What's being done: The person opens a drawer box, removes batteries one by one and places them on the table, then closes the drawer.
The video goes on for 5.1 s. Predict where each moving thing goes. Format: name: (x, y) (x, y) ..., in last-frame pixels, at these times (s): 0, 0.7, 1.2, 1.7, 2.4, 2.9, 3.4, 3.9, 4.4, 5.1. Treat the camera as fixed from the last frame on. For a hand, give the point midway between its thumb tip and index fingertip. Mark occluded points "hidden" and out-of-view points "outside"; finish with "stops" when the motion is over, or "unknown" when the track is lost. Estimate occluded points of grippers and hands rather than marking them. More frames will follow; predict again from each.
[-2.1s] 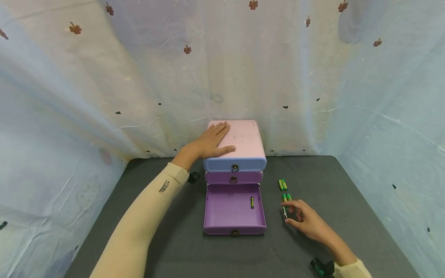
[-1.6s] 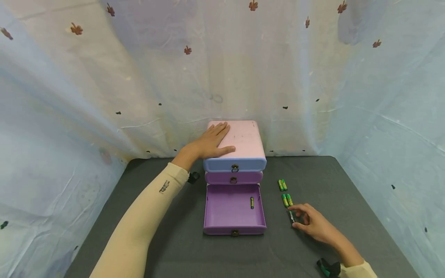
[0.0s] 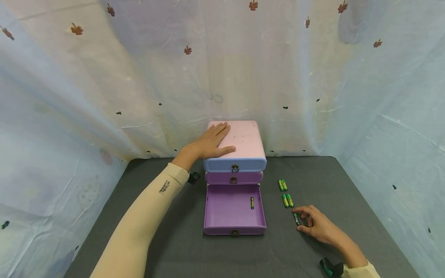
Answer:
right hand: (292, 222) (289, 216) (280, 208) (268, 204) (257, 204) (253, 204) (250, 204) stops

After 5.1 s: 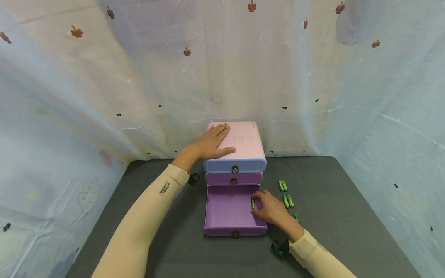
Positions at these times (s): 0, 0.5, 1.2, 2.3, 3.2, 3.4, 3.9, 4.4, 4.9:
green and yellow battery: (253, 204) (252, 205) (251, 205) (256, 205) (269, 205) (272, 205) (281, 210) (286, 214) (291, 217)
right hand: (249, 207) (249, 208) (248, 209) (253, 207) (265, 206) (268, 207) (278, 211) (283, 216) (287, 219)

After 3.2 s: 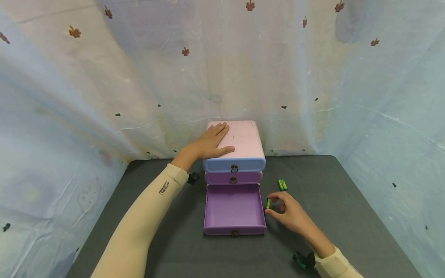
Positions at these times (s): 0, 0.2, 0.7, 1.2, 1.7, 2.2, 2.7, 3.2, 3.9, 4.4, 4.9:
green and yellow battery: (268, 204) (272, 205) (280, 209) (286, 213) (290, 216) stops
right hand: (264, 205) (268, 206) (277, 210) (282, 215) (287, 218) (288, 218) (287, 218) (287, 219) (287, 219) (287, 218) (283, 218)

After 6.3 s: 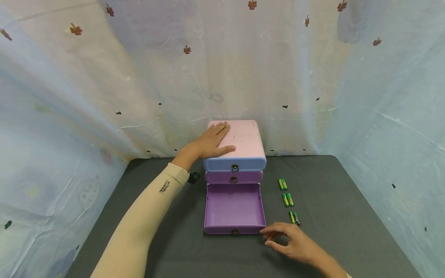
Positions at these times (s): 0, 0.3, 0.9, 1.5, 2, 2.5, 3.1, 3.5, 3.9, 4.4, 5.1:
right hand: (261, 241) (253, 245) (244, 246) (238, 246) (237, 246) (236, 247) (236, 244) (234, 244) (231, 244) (230, 243) (232, 239)

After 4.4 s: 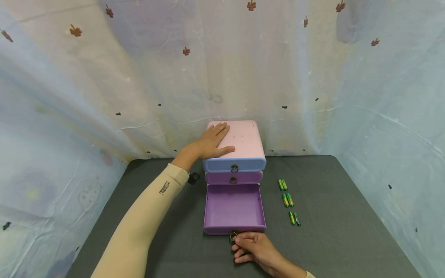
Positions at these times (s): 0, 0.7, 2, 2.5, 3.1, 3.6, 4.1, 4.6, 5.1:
purple drawer with ring pull: (235, 209) (235, 208) (234, 200) (234, 198) (234, 195) (234, 195) (234, 193) stops
right hand: (230, 243) (232, 239) (230, 219) (229, 214) (229, 208) (230, 206) (230, 202) (230, 198) (230, 196)

